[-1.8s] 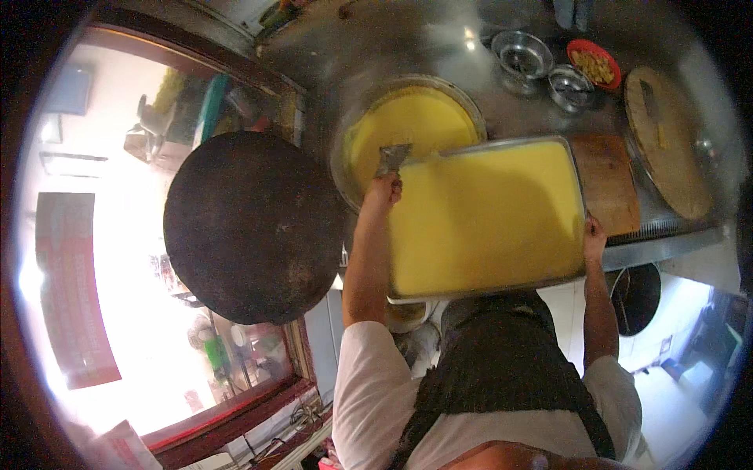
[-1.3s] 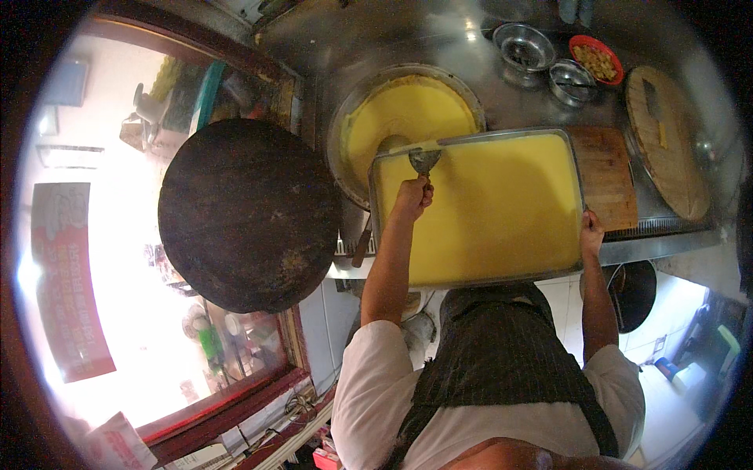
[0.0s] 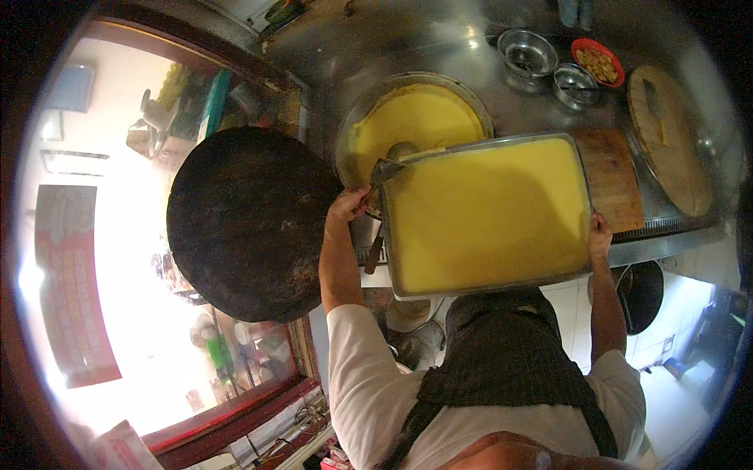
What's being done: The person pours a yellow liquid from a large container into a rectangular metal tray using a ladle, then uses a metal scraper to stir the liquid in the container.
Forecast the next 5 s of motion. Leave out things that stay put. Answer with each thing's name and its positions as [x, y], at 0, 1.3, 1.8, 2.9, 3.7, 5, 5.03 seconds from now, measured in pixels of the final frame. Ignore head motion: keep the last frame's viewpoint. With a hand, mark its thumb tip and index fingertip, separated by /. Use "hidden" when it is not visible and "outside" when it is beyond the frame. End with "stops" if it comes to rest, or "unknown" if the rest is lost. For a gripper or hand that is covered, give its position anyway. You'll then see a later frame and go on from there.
rectangular metal tray of yellow batter: [486, 216] [481, 217] [485, 214] [535, 234] [622, 380] [723, 348] [724, 345]
metal scraper with wooden handle: [380, 177] [379, 162] [384, 143] [530, 60] hidden hidden hidden
left hand: [366, 185]/[366, 197] [373, 151]/[376, 157] [388, 152]/[393, 156] [408, 212]/[414, 218] [623, 289]/[617, 274] [737, 286]/[734, 288] [739, 285]/[735, 287]
right hand: [593, 215]/[594, 212] [593, 212]/[591, 216] [590, 219]/[592, 228] [616, 283]/[611, 288] [593, 446]/[588, 443] [698, 405]/[695, 403] [699, 404]/[696, 402]

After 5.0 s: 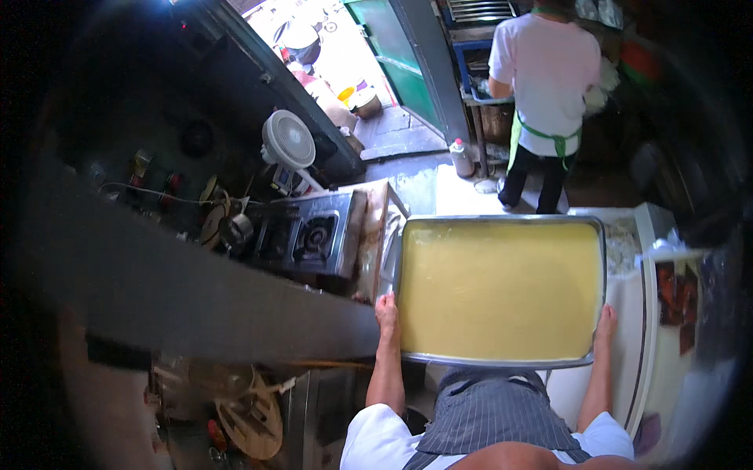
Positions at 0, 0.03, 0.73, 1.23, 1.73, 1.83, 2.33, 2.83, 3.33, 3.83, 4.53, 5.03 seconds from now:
rectangular metal tray of yellow batter: [501, 290] [498, 284] [481, 203] [485, 200] [473, 191] [473, 190] [468, 187] [446, 175] [453, 175] [465, 185] [520, 208] [532, 195]
left hand: [388, 289]/[393, 298] [389, 281]/[394, 290] [389, 205]/[394, 210] [401, 189]/[404, 195] [400, 172]/[400, 178] [400, 173]/[401, 178] [399, 166]/[400, 172] [382, 161]/[381, 166] [384, 170]/[385, 175] [398, 183]/[399, 187] [472, 208]/[472, 209] [492, 198]/[494, 200]
right hand: [607, 301]/[601, 306] [606, 294]/[602, 298] [574, 224]/[572, 232] [573, 234]/[570, 244] [552, 236]/[549, 244] [551, 230]/[549, 239] [540, 231]/[537, 239] [516, 211]/[511, 219] [521, 200]/[517, 208] [528, 203]/[528, 211] [568, 221]/[567, 226] [573, 204]/[576, 203]

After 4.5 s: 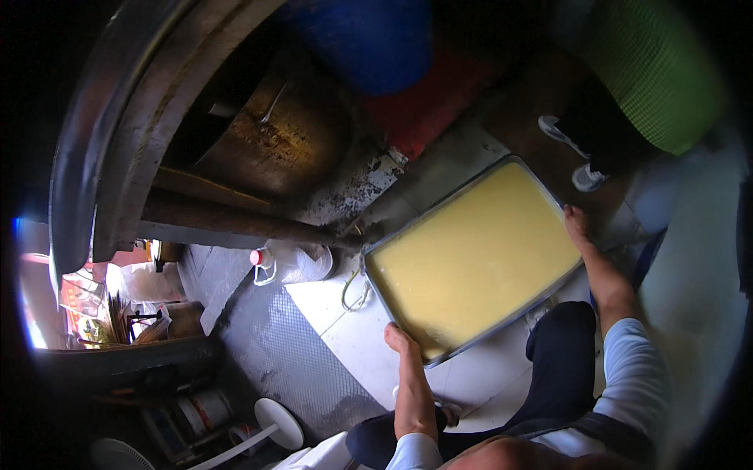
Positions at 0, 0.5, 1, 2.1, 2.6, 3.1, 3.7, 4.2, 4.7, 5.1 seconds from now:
rectangular metal tray of yellow batter: [473, 258] [466, 203] [459, 202] hidden hidden hidden hidden hidden hidden hidden
grimy power strip with yellow cord: [367, 265] [367, 265] [372, 253] [392, 281] [413, 245] [465, 287] hidden hidden hidden hidden
left hand: [392, 325]/[396, 330] [406, 268]/[412, 269] [379, 278]/[364, 272] [403, 322]/[398, 322] [413, 287]/[412, 286] [398, 429]/[394, 422] unknown
right hand: [566, 204]/[566, 212] [538, 157]/[539, 151] [496, 243]/[502, 237] [407, 176]/[406, 165] [495, 268]/[495, 266] outside outside outside unknown

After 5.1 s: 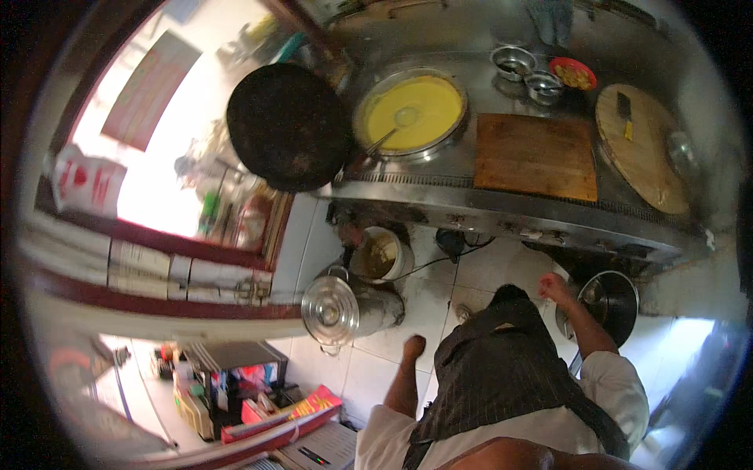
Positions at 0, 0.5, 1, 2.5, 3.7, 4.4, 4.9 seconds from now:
metal scraper with wooden handle: [509, 67] [509, 67] [511, 61] [441, 91] [381, 127] [377, 68] [414, 98]
long metal ladle with wooden handle: [386, 136] [386, 136] [386, 136] [402, 131] [400, 129] [390, 120] [399, 126]
left hand: [423, 341]/[423, 342] [402, 266]/[398, 269] [387, 281]/[386, 284] [404, 186]/[398, 185] [414, 186]/[404, 180] [391, 176]/[385, 168] [398, 141]/[398, 142]
right hand: [543, 279]/[542, 276] [549, 123]/[548, 122] [526, 82]/[529, 74] [431, 108]/[439, 107] [403, 134]/[395, 135] [402, 82]/[403, 79] [421, 120]/[422, 127]

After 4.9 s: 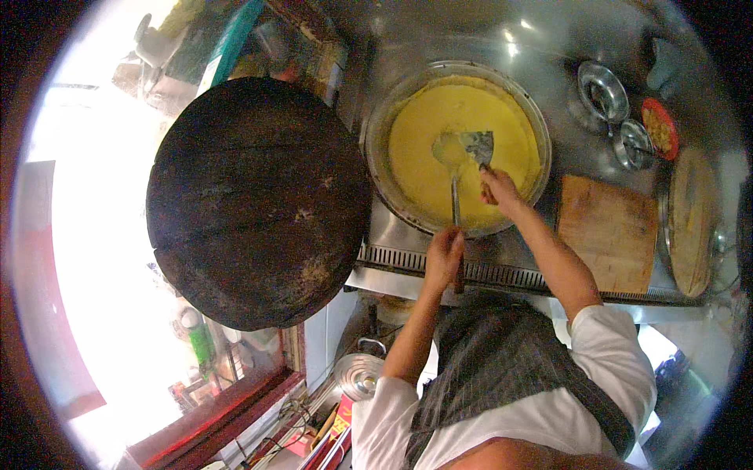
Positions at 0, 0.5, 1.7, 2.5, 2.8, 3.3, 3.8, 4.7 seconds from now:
metal scraper with wooden handle: [480, 150] [407, 166] [460, 100] [510, 187] [486, 210] [457, 108] [418, 129] [392, 133]
long metal ladle with wooden handle: [455, 200] [453, 206] [450, 212] [452, 214] [456, 214] [458, 211] [474, 209] [514, 174]
left hand: [461, 238]/[455, 227] [421, 173]/[423, 180] [467, 123]/[463, 122] [486, 185]/[492, 183] [467, 194]/[472, 194] [445, 139]/[442, 127] [402, 138]/[391, 128] [421, 158]/[425, 154]
right hand: [480, 175]/[478, 184] [468, 256]/[468, 261] [453, 277]/[455, 272] [450, 277]/[453, 273] [454, 272]/[459, 270] [458, 272]/[462, 270] [489, 283]/[493, 277] [528, 259]/[530, 253]

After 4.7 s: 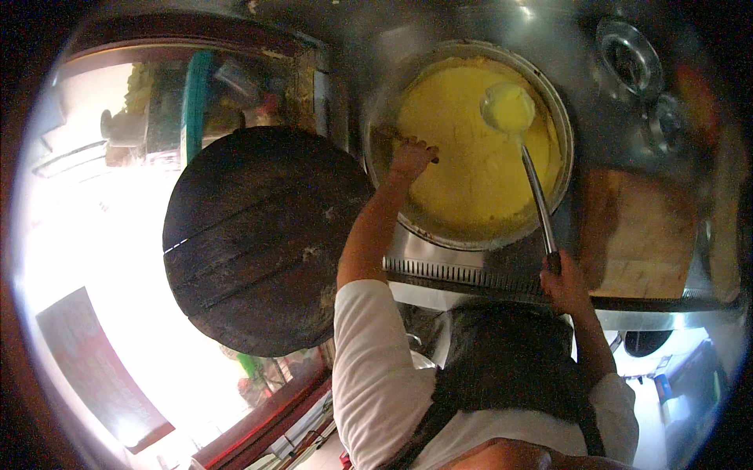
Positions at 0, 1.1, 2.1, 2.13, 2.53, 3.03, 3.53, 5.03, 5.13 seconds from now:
metal scraper with wooden handle: [393, 137] [516, 190] [443, 178] [441, 180] [428, 143] [457, 235] [421, 221] [621, 83] [642, 89]
long metal ladle with wooden handle: [531, 174] [552, 173] [537, 193] [536, 192] [540, 201] [533, 208] [529, 210] [501, 174] [498, 171]
left hand: [429, 159]/[432, 154] [504, 158]/[496, 157] [433, 209]/[438, 202] [436, 212]/[440, 204] [419, 189]/[418, 181] [442, 263]/[446, 245] [412, 257]/[410, 241] [617, 113]/[609, 98] [622, 117]/[612, 97]
right hand: [544, 275]/[548, 266] [554, 266]/[557, 256] [546, 281]/[549, 273] [546, 283]/[549, 274] [543, 291]/[546, 282] [540, 290]/[543, 282] [538, 293]/[540, 285] [494, 275]/[498, 264] [493, 270]/[503, 248]

